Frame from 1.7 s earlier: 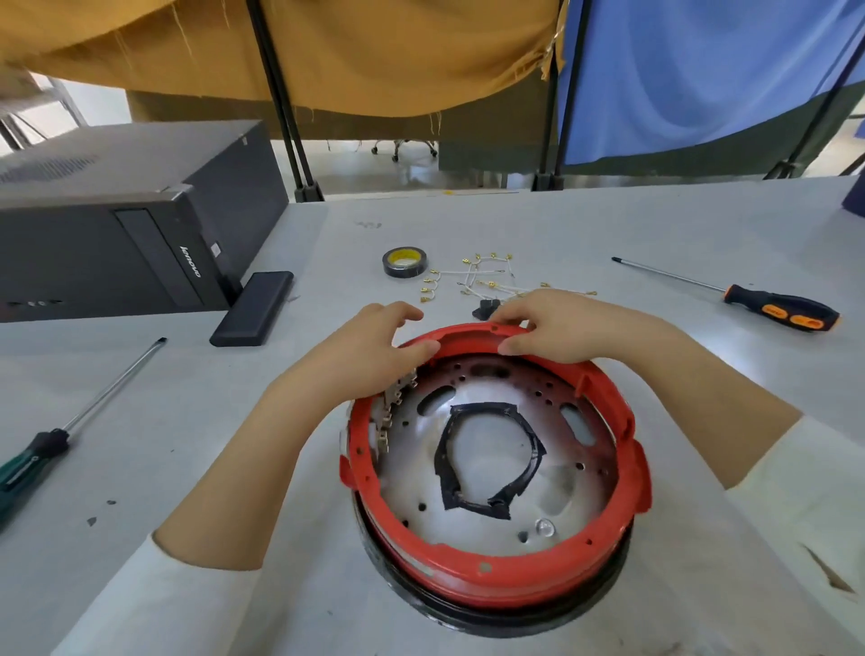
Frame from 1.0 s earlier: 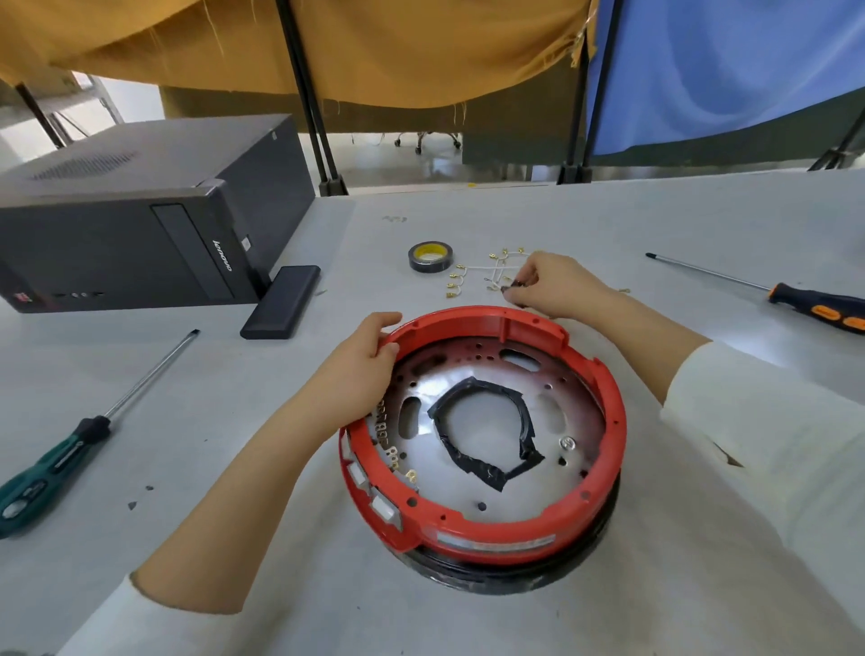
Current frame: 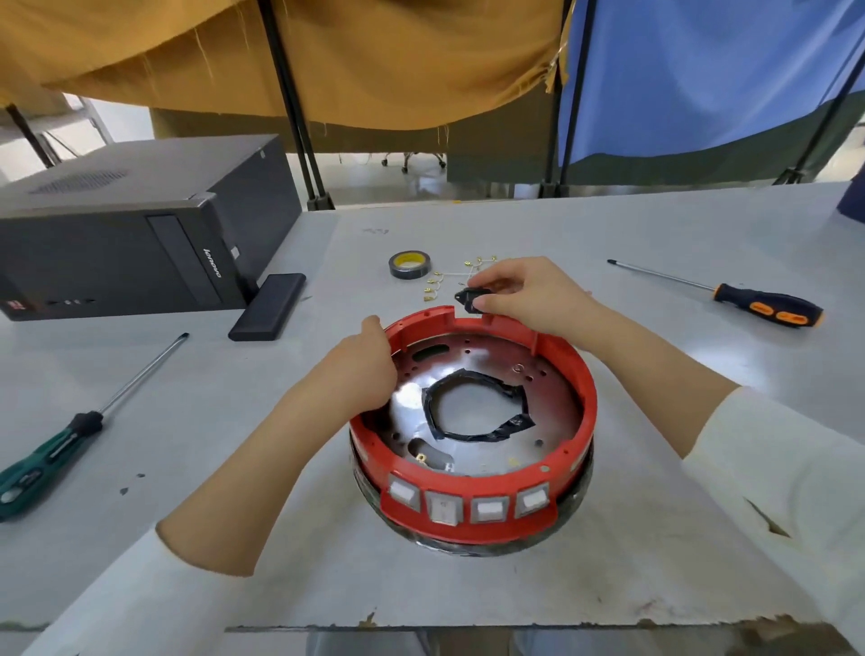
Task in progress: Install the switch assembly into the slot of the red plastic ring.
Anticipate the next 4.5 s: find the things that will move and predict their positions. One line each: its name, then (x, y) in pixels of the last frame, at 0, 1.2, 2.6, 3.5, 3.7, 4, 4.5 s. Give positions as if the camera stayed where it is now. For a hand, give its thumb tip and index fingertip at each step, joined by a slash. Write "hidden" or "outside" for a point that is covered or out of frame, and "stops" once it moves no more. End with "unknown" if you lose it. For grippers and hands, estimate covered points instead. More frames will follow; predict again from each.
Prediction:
left hand: (375, 353)/(373, 318) (433, 316)/(458, 305) (445, 306)/(453, 310) stops

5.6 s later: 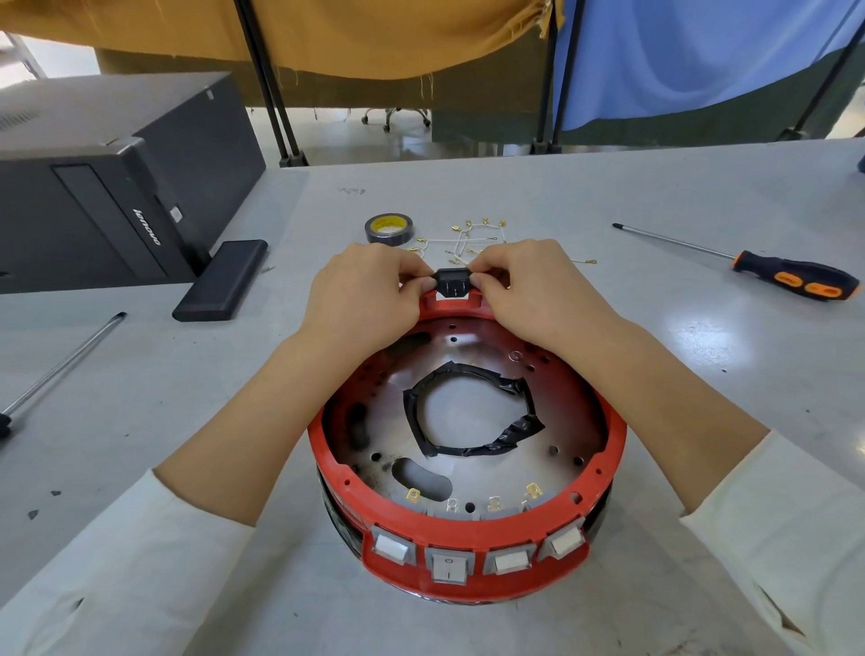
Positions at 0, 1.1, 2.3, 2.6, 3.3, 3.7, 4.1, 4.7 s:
small black switch assembly: (453, 283) (455, 260) (445, 285) (447, 286) (454, 283) (453, 284) (454, 289) (452, 297)
left hand: (426, 276)/(435, 276) (419, 272)/(445, 247) (421, 282)/(436, 273) (416, 283)/(439, 275) (462, 296)/(475, 269) (461, 296)/(464, 283) (463, 298)/(470, 280) (450, 283)/(450, 290)
right hand: (476, 270)/(460, 270) (464, 278)/(434, 234) (460, 284)/(439, 265) (461, 287)/(440, 267) (471, 268)/(464, 273) (470, 270)/(461, 279) (470, 272)/(463, 280) (440, 279)/(460, 286)

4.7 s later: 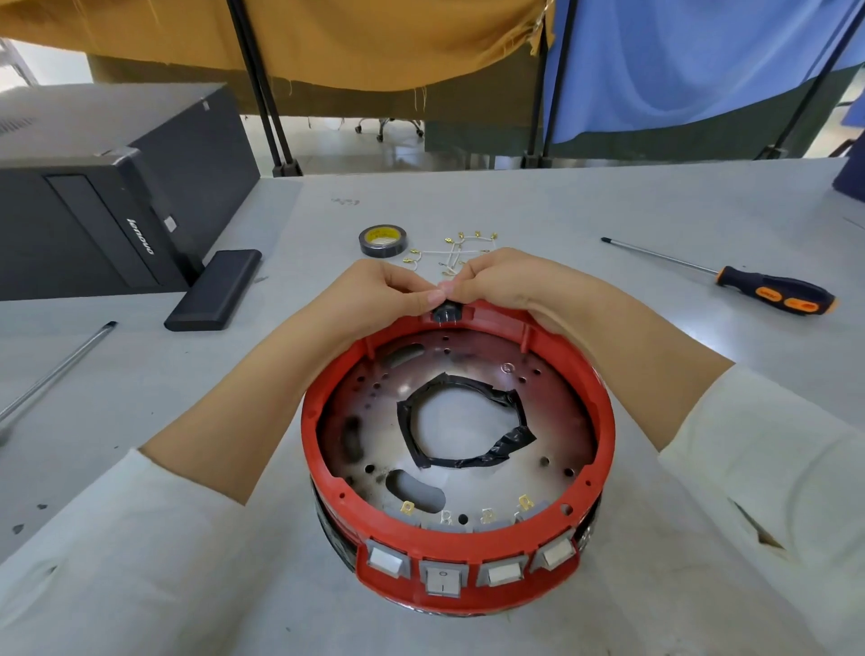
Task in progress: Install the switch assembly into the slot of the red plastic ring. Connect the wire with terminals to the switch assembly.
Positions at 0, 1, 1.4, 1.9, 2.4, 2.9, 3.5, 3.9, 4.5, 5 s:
round metal appliance base with red plastic ring: (458, 434) (459, 437) (457, 434) (463, 436) (502, 485) (486, 436) (492, 431) (491, 434) (484, 437) (484, 437)
small black switch assembly: (446, 311) (447, 317) (451, 318) (564, 359) (685, 539) (590, 514) stops
white wire with brass terminals: (422, 253) (422, 253) (422, 253) (422, 253) (422, 253) (422, 253) (435, 255) (437, 254) (469, 250) (463, 263)
left hand: (444, 295)/(443, 303) (454, 301)/(443, 313) (450, 300)/(431, 289) (359, 364)/(336, 372) (460, 333)/(468, 319) (449, 297)/(426, 320) (452, 296)/(418, 321) (449, 296)/(420, 320) (424, 261)/(391, 211) (420, 290)/(436, 282)
right hand: (434, 291)/(453, 299) (449, 303)/(459, 300) (444, 294)/(448, 305) (562, 325)/(563, 329) (483, 332)/(487, 323) (483, 255)/(492, 271) (477, 261)/(462, 268) (477, 263)/(468, 259) (511, 256)/(495, 248) (495, 271)/(481, 289)

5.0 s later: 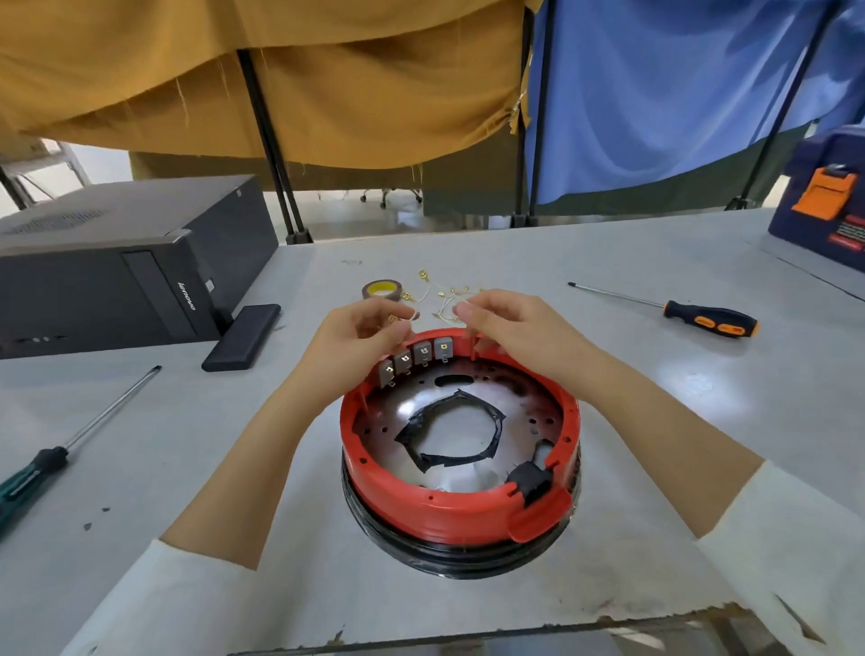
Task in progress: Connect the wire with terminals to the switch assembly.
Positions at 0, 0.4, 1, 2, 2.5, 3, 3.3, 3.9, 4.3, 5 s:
round metal appliance base with red plastic ring: (459, 437) (459, 437) (459, 437) (473, 445) (478, 449) stops
white wire with brass terminals: (435, 300) (440, 331) (437, 337) (441, 387) (436, 388) (434, 387) (433, 387) (431, 383) stops
left hand: (406, 323)/(417, 316) (413, 346)/(427, 343) (422, 356)/(410, 341) (406, 351)/(419, 334) (412, 349)/(422, 340) stops
right hand: (458, 305)/(450, 319) (449, 330)/(444, 321) (459, 337)/(452, 330) (445, 376)/(446, 385) (444, 371)/(438, 387) (444, 371)/(436, 383) (443, 370)/(435, 383) (440, 369)/(433, 379) (438, 366)/(432, 380) (433, 374)/(442, 392)

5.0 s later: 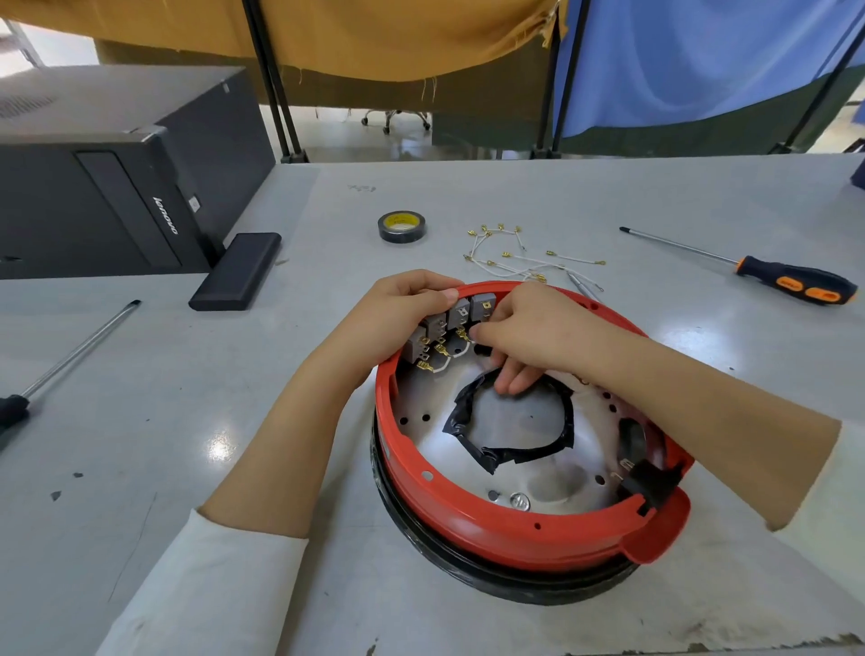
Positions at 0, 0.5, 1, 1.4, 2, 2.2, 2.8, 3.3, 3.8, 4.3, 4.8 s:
white wire with brass terminals: (466, 344) (471, 343) (466, 357) (464, 361) (458, 358) (459, 358) (453, 353) stops
right hand: (474, 332)/(484, 354) (488, 311)/(499, 321) (456, 335)/(480, 351) (465, 339)/(483, 352) (467, 337)/(482, 352) (467, 337)/(481, 351) (460, 328)/(477, 343) (468, 334)/(465, 336) (474, 326)/(468, 334) (457, 343)/(445, 336) (452, 350)/(429, 342)

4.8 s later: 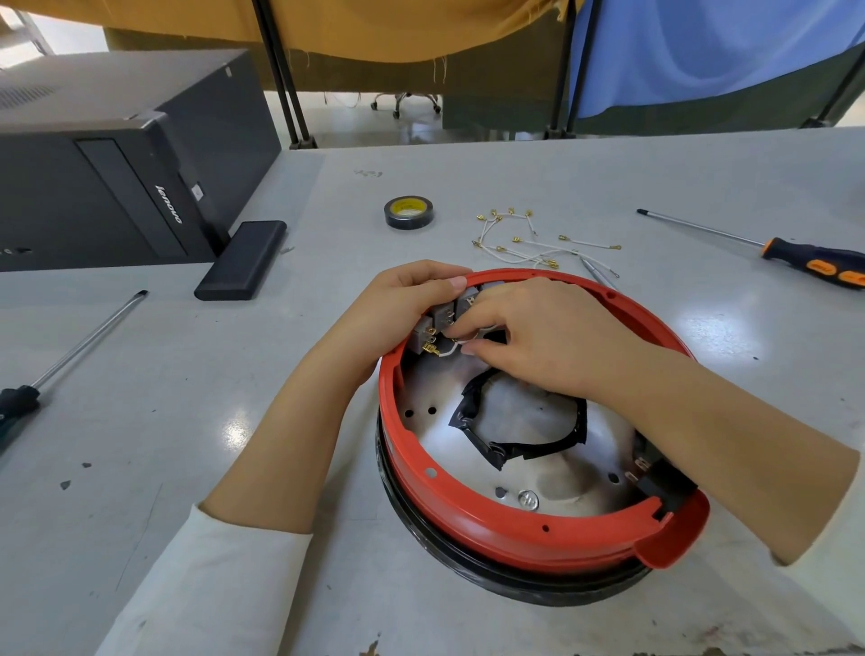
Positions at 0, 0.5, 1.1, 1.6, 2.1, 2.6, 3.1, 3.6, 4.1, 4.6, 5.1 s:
right hand: (457, 339)/(434, 331) (463, 338)/(448, 338) (446, 337)/(468, 353) (456, 332)/(476, 350) (453, 332)/(471, 349) (450, 329)/(470, 347) (461, 346)/(459, 343) (458, 327)/(448, 333) (459, 325)/(449, 329) (460, 325)/(448, 325) (433, 356)/(435, 349)

